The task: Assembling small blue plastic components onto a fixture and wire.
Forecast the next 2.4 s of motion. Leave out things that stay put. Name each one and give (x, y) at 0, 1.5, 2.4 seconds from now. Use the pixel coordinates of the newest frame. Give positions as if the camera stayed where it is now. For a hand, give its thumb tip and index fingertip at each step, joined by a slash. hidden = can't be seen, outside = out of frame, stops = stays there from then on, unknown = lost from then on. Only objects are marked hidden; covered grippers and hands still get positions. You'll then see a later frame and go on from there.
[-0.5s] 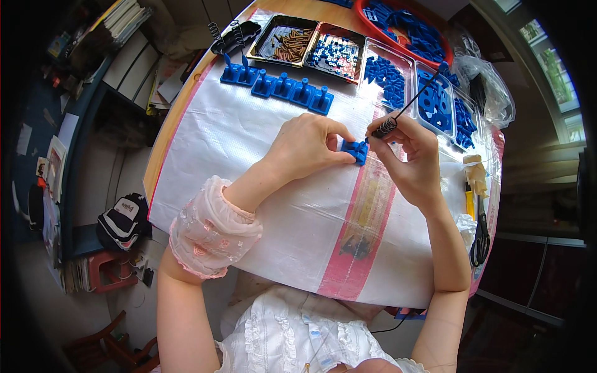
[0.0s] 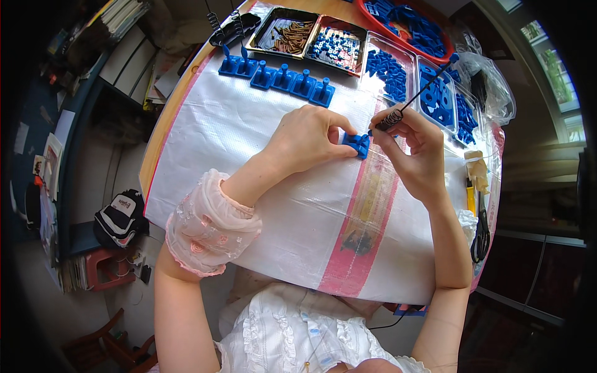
black coiled wire antenna with blue tip: (396, 116) (416, 126) (412, 124)
left hand: (349, 155)/(349, 136) (362, 154)/(352, 143) (360, 154)/(349, 143)
right hand: (374, 134)/(376, 125) (383, 143)/(382, 126) (378, 142)/(383, 112)

